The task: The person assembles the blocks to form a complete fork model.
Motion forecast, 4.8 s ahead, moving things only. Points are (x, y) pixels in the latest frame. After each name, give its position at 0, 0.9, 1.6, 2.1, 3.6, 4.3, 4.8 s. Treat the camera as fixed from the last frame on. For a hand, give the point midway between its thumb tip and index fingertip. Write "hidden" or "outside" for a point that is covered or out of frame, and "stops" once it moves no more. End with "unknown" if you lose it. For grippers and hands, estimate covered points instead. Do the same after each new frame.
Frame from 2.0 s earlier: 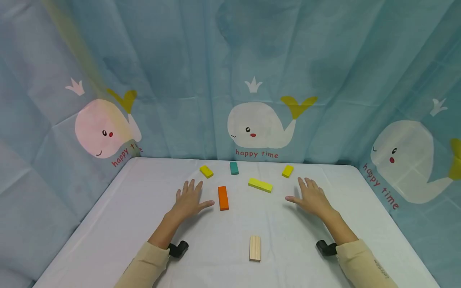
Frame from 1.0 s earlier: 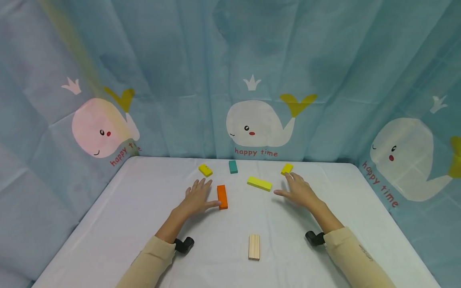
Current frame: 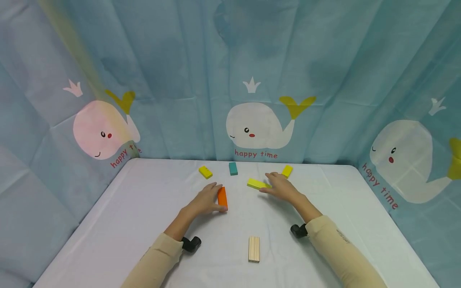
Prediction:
long orange block: (223, 198) (222, 199) (223, 199) (223, 199) (242, 204) (248, 207) (248, 207)
left hand: (220, 199) (219, 200) (220, 201) (220, 200) (241, 208) (247, 211) (247, 211)

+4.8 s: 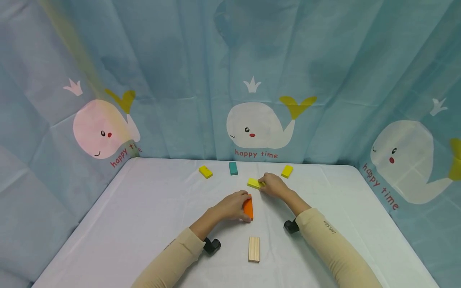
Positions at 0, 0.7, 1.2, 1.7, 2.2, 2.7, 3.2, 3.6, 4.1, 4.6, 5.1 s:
long yellow block: (259, 185) (259, 185) (259, 186) (256, 187) (252, 189) (249, 190) stops
right hand: (255, 187) (256, 187) (257, 187) (253, 187) (250, 190) stops

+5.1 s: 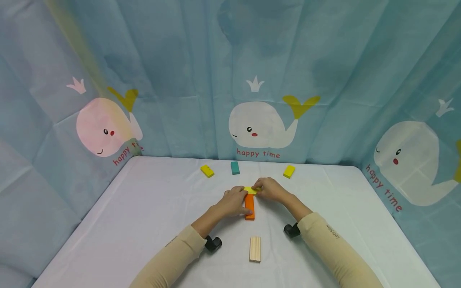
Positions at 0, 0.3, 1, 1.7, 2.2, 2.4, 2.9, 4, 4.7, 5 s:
plain wooden block: (255, 249) (255, 249) (255, 249) (255, 249) (255, 249) (255, 249) (255, 249) (255, 249) (253, 239) (252, 235)
right hand: (250, 193) (250, 193) (253, 200) (253, 221) (249, 248) (250, 255) (249, 257) (250, 256) (248, 245) (247, 241)

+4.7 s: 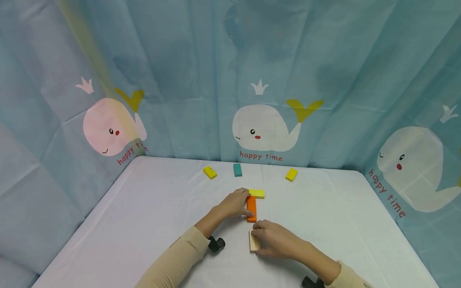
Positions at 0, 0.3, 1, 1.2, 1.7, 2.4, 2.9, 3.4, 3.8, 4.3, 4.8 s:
plain wooden block: (255, 241) (254, 237) (253, 231) stops
right hand: (250, 246) (249, 243) (248, 238) (248, 238) (249, 239) (249, 238) (249, 237) (258, 224) (267, 207) (277, 186) (285, 176)

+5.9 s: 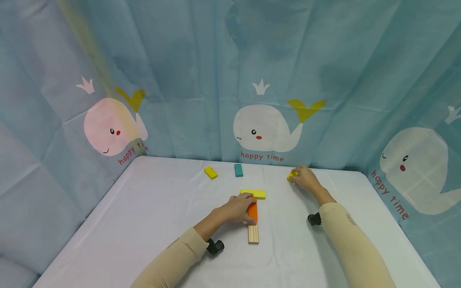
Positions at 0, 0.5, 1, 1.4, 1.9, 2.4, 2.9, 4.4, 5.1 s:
short yellow block: (293, 175) (293, 175) (293, 174) (293, 174) (292, 175) (286, 175) (279, 174) (263, 181) (262, 184)
right hand: (288, 175) (289, 176) (289, 177) (288, 176) (287, 177) (282, 175) (273, 176) (257, 184) (256, 186)

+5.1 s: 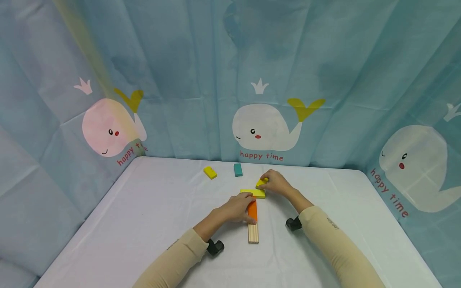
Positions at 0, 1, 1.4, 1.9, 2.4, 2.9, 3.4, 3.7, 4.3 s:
right hand: (256, 185) (256, 185) (256, 185) (256, 186) (256, 186) (256, 186) (253, 176) (248, 172) (239, 172)

